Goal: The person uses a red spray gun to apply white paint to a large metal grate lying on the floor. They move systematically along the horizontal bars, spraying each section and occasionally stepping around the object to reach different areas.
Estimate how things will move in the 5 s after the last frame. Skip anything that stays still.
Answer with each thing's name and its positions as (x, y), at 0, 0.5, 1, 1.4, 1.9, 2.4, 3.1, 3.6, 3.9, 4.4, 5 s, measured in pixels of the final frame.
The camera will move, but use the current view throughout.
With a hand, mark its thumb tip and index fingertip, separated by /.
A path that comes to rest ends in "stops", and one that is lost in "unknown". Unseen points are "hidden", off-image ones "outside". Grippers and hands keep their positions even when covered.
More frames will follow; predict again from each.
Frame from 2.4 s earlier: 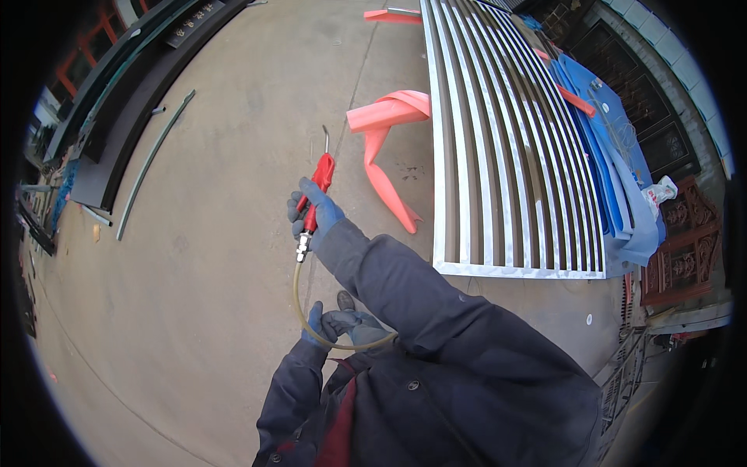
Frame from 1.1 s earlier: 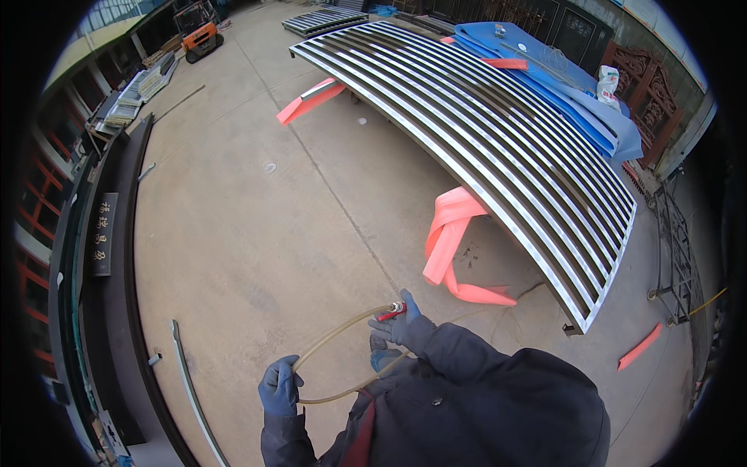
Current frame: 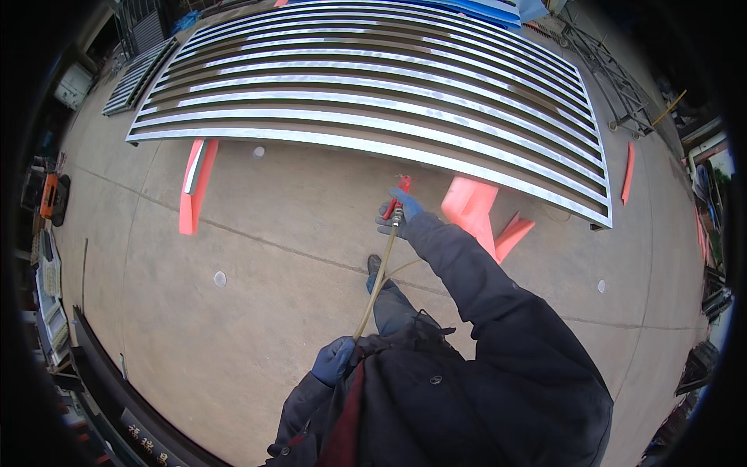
red spray gun: (400, 194) (265, 138) (304, 126) (349, 119) (414, 139) (410, 121) (297, 81) (222, 97) (270, 95) (243, 98) (204, 113)
yellowish air hose: (373, 294) (299, 215) (301, 167) (292, 159) (352, 161) (346, 145) (289, 129) (223, 139) (241, 132) (236, 144) (206, 152)
left hand: (348, 339)/(358, 348) (291, 258)/(295, 264) (246, 184)/(253, 188) (247, 166)/(250, 169) (305, 152)/(308, 155) (297, 141)/(303, 143) (251, 150)/(260, 147) (205, 165)/(211, 158) (212, 154)/(215, 152) (212, 166)/(215, 165) (203, 167)/(205, 165)
right hand: (392, 191)/(387, 205) (257, 143)/(275, 158) (298, 129)/(307, 146) (341, 119)/(337, 135) (401, 138)/(406, 156) (404, 114)/(394, 126) (293, 77)/(289, 96) (213, 103)/(222, 109) (258, 101)/(267, 107) (234, 101)/(240, 110) (198, 117)/(206, 124)

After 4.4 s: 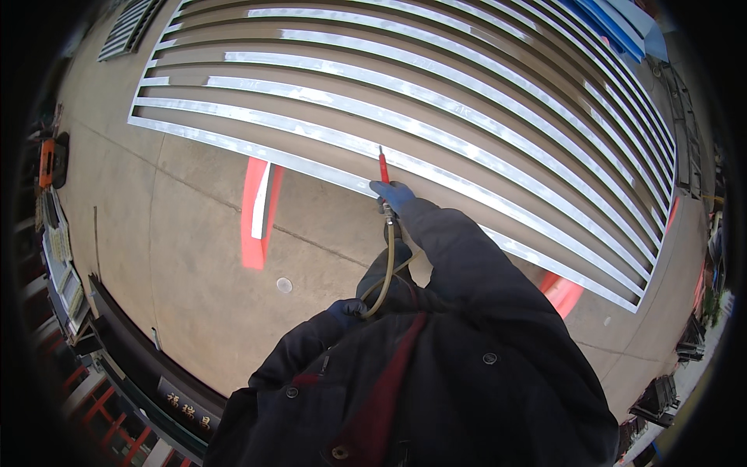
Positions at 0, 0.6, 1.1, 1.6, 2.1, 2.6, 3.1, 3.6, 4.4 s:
red spray gun: (384, 172) (301, 182) (325, 161) (175, 156) (123, 170) (189, 132) (155, 170) (116, 175) (106, 130)
yellowish air hose: (389, 274) (336, 279) (337, 261) (195, 236) (159, 218) (170, 197) (121, 224) (97, 230) (105, 170)
left hand: (366, 321)/(367, 315) (354, 327)/(357, 325) (338, 309)/(341, 304) (216, 273)/(221, 260) (174, 250)/(180, 237) (169, 234)/(179, 222) (118, 252)/(123, 242) (95, 249)/(101, 246) (101, 188)/(105, 188)
right hand: (371, 183)/(378, 193) (293, 197)/(310, 205) (314, 168)/(316, 178) (164, 173)/(179, 171) (123, 184)/(132, 177) (177, 141)/(187, 147) (147, 173)/(152, 185) (112, 179)/(116, 187) (103, 139)/(109, 140)

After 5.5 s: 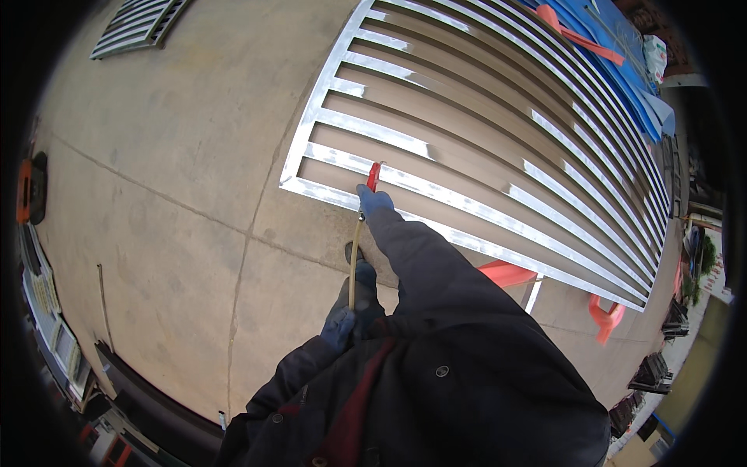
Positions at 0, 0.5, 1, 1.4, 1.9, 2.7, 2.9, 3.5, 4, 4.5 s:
red spray gun: (373, 179) (343, 140) (349, 76) (329, 66) (347, 100) (474, 184) (409, 167) (421, 222) (472, 251) (442, 244)
yellowish air hose: (353, 269) (363, 239) (362, 173) (353, 151) (349, 190) (425, 255) (406, 262) (511, 319) (461, 331) (444, 328)
left hand: (351, 314)/(355, 329) (359, 297)/(359, 293) (369, 235)/(371, 237) (353, 209)/(362, 208) (336, 235)/(344, 238) (314, 208)/(320, 206) (338, 215)/(343, 210) (360, 234)/(364, 228) (394, 264)/(395, 255) (340, 269)/(339, 258)
right hand: (359, 185)/(364, 202) (338, 151)/(345, 168) (342, 90)/(347, 106) (324, 82)/(330, 92) (338, 112)/(345, 126) (463, 181)/(456, 197) (401, 179)/(404, 189) (422, 243)/(422, 241) (470, 262)/(463, 268) (439, 255)/(441, 261)

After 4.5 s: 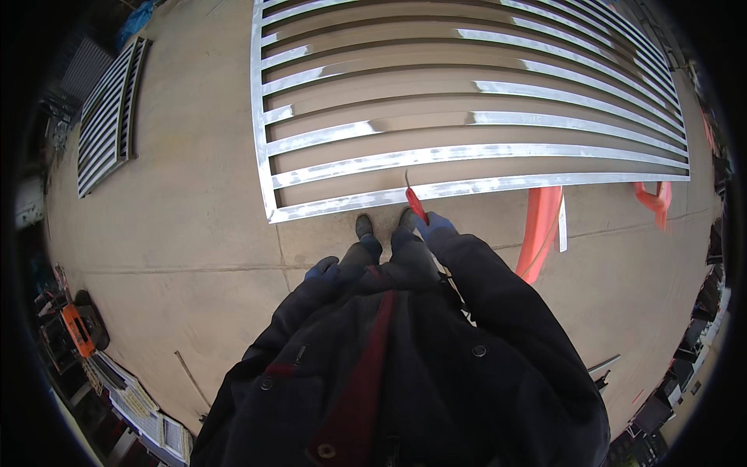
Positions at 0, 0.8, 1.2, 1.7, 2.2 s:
red spray gun: (417, 207) (476, 184) (553, 186) (581, 181) (557, 131)
yellowish air hose: (453, 286) (484, 269) hidden hidden hidden
left hand: (336, 269)/(334, 260) (395, 232)/(399, 224) (442, 231)/(442, 221) (457, 214)/(453, 207) (424, 187)/(423, 186)
right hand: (415, 219)/(426, 223) (475, 202)/(479, 205) (559, 195)/(559, 202) (576, 182)/(569, 192) (551, 131)/(551, 150)

